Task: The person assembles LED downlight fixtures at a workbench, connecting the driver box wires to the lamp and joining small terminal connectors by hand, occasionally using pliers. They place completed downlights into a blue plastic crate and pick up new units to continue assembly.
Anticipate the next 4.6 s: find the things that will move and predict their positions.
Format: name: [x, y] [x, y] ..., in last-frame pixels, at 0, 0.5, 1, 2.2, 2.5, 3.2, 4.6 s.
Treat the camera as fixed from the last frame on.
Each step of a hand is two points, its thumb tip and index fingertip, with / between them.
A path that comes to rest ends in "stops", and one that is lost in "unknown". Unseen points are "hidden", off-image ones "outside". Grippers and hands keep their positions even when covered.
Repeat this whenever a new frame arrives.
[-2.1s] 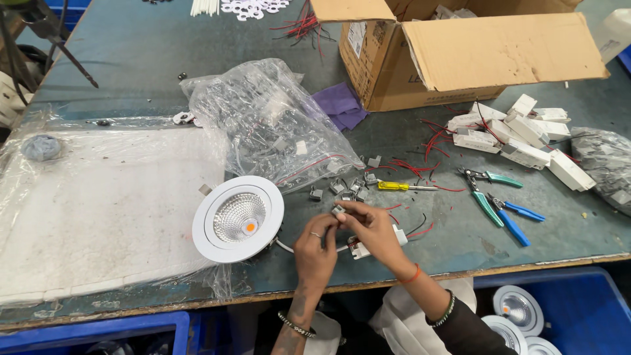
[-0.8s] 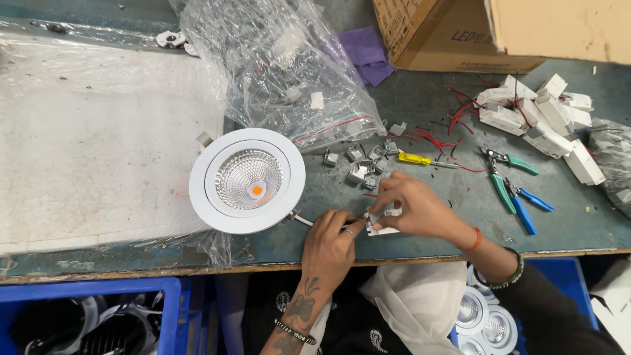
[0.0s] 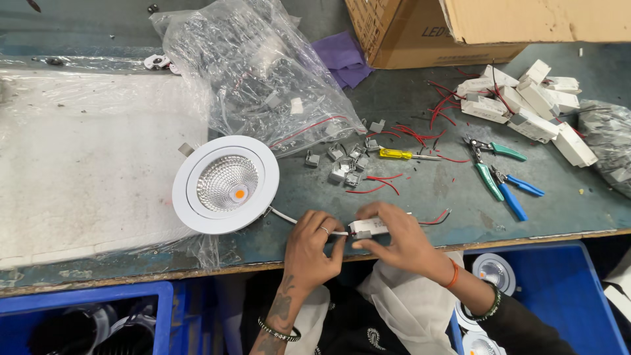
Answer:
LED downlight with white rim and black heat sink: [226, 184] [226, 184] [226, 184] [277, 146] [290, 135] [290, 134] outside
white LED driver box: [377, 227] [374, 230] [373, 227] [362, 207] [362, 210] [364, 191] outside
left hand: [341, 239]/[338, 231] [339, 239]/[335, 233] [338, 238]/[336, 231] [292, 170]/[241, 130] [307, 167]/[248, 117] [309, 158]/[268, 125] outside
right hand: [357, 246]/[364, 218] [351, 247]/[356, 225] [348, 242]/[352, 227] [353, 216]/[359, 194] [355, 220]/[361, 196] [356, 200]/[360, 178] outside

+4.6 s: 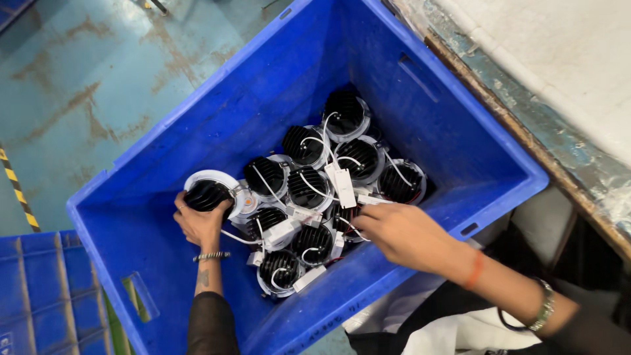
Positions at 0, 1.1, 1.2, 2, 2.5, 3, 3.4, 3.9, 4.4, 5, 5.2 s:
LED downlight with white rim and black heat sink: [211, 195] [225, 199] [226, 201] [229, 203] stops
left hand: [229, 203]/[183, 192] [230, 206]/[248, 198] [228, 208]/[247, 200] [221, 214]/[244, 197] [242, 210]/[209, 191] [242, 208]/[210, 187] [274, 221]/[256, 199] [278, 240]/[261, 211] [264, 214]/[239, 198] [234, 208]/[211, 191] [240, 208]/[209, 193]
right hand: [369, 237]/[361, 224] [369, 237]/[366, 221] [369, 238]/[365, 221] [367, 246]/[371, 229] [365, 247]/[370, 231] [362, 244]/[366, 225] [386, 246]/[388, 238] [385, 249]/[388, 240] stops

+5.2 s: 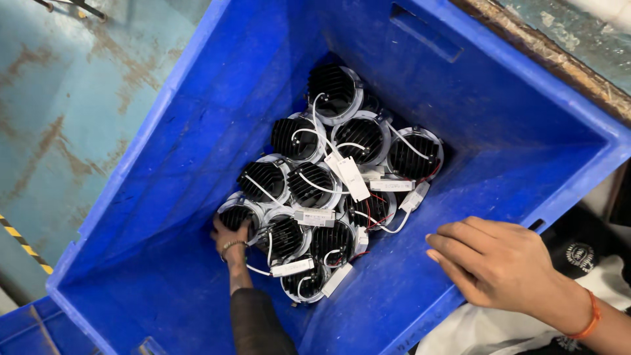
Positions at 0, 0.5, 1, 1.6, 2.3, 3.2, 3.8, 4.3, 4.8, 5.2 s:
white LED driver box: [314, 217] [314, 217] [314, 217] [314, 217] [314, 217] [314, 217] [314, 217] [300, 218] [289, 214] [291, 217]
left hand: [250, 219]/[213, 211] [271, 173]/[248, 156] [271, 178]/[251, 157] [279, 185]/[250, 160] [252, 223]/[207, 212] [254, 205]/[219, 186] [277, 192]/[255, 155] [273, 181]/[236, 167] [273, 171]/[223, 177] [246, 186]/[224, 181]
right hand: [433, 254]/[433, 242] [431, 254]/[430, 244] [431, 257]/[432, 244] [427, 258]/[431, 244] [431, 260]/[434, 243] [432, 264]/[435, 246] stops

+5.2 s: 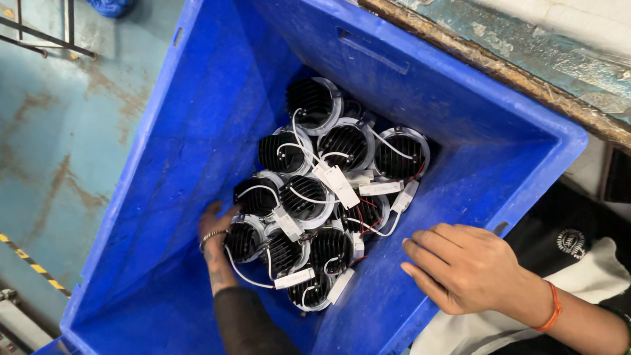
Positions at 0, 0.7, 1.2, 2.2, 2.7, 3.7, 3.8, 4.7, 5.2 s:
white LED driver box: [294, 278] [294, 278] [294, 278] [275, 302] [278, 295] stops
white LED driver box: [287, 224] [287, 224] [287, 224] [287, 224] [287, 224] [246, 249] [248, 252] [216, 227] [224, 227]
left hand: [242, 201]/[221, 199] [236, 228]/[216, 225] [236, 229]/[221, 222] [253, 313]/[257, 287] [270, 261]/[263, 252] [249, 251]/[236, 242] [253, 255]/[239, 249] [228, 226]/[205, 220] [230, 228]/[213, 224]
right hand: [406, 265]/[410, 246] [409, 263]/[411, 246] [410, 266]/[411, 249] [439, 282]/[435, 267] [438, 282]/[434, 266] [436, 281]/[430, 262] [436, 281]/[430, 262] [434, 277]/[426, 258] [433, 278]/[426, 257]

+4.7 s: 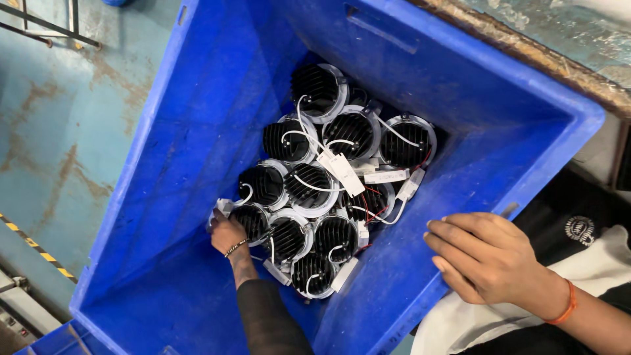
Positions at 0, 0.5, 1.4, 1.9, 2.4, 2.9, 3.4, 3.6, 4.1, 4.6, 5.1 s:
white LED driver box: [222, 210] [229, 210] [294, 219] [308, 221] stops
white LED driver box: [328, 163] [328, 163] [328, 163] [328, 163] [328, 163] [328, 163] [328, 163] [328, 163] [333, 139] [350, 93] [350, 93]
white LED driver box: [347, 176] [347, 176] [347, 176] [347, 176] [347, 176] [347, 176] [347, 176] [347, 176] [350, 154] [337, 165] [337, 165]
left hand: [233, 210]/[211, 204] [235, 212]/[219, 208] [281, 204]/[272, 208] [298, 209]/[286, 207] [316, 216]/[278, 205] [303, 216]/[277, 207] [300, 214]/[280, 205] [314, 184]/[300, 182] [349, 141]/[320, 137] [309, 119]/[307, 111] [319, 123]/[312, 85]
right hand: [437, 252]/[429, 234] [436, 254]/[429, 234] [434, 257]/[428, 235] [433, 260]/[428, 236] [432, 261]/[427, 237] [425, 264]/[424, 239] [442, 269]/[429, 247] [510, 271]/[498, 253] [594, 246]/[586, 233] [580, 253]/[576, 245] [567, 259]/[563, 246]

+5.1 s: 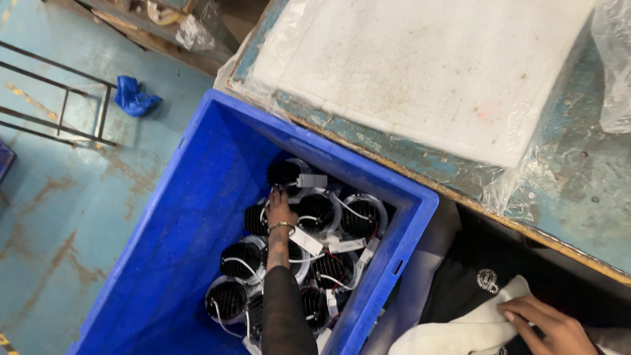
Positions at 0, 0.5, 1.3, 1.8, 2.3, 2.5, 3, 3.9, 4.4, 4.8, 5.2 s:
white LED driver box: hidden hidden [324, 241] [324, 241] [324, 241] [324, 241] [324, 241] [325, 209] [330, 187] [336, 186] [337, 186]
left hand: [289, 207]/[283, 178] [321, 244]/[292, 218] [288, 226]/[282, 221] [294, 237]/[292, 230] [304, 230]/[291, 225] [301, 226]/[291, 225] [297, 217]/[302, 224] [309, 192]/[310, 191] [330, 184]/[329, 175] [336, 199]/[337, 193] [340, 250]/[340, 241]

